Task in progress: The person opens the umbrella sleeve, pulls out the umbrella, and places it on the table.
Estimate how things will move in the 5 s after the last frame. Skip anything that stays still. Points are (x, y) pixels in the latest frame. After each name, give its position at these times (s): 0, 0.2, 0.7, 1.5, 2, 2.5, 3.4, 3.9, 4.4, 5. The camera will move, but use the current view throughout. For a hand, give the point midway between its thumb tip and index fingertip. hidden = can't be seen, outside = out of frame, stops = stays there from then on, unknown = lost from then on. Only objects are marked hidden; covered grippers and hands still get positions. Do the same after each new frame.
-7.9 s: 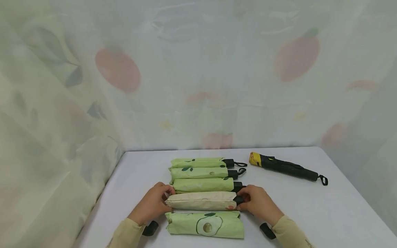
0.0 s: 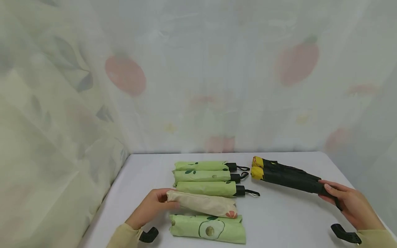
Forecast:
black and yellow folded umbrella: (290, 180) (293, 182) (296, 185) stops
green avocado-print umbrella sleeve: (205, 188) (205, 188) (205, 188) (205, 188) (205, 189) (206, 189) (201, 178) (199, 177) (200, 180) (200, 180)
black folded umbrella: (241, 191) (241, 191) (241, 191) (241, 191) (241, 188) (242, 188) (242, 180) (241, 178) (244, 179) (244, 181)
left hand: (176, 200) (177, 204) (180, 201) (175, 188) (175, 189) (174, 187) (168, 179) (169, 177) (171, 179) (173, 178)
right hand: (318, 184) (321, 185) (324, 189) (252, 178) (235, 191) (236, 190) (237, 178) stops

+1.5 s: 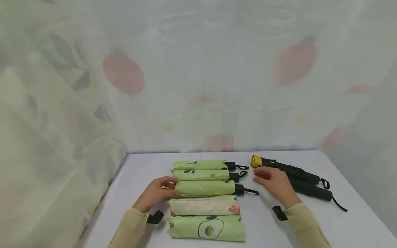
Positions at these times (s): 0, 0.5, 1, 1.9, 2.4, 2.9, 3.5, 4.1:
green avocado-print umbrella sleeve: (205, 188) (205, 188) (205, 189) (200, 178) (198, 177) (199, 180) stops
black folded umbrella: (239, 189) (240, 188) (241, 188) (241, 180) (240, 177) (243, 179) (244, 180) (246, 182)
left hand: (174, 188) (174, 188) (173, 187) (167, 179) (168, 177) (170, 179) stops
right hand: (251, 177) (235, 190) (235, 189) (237, 177) stops

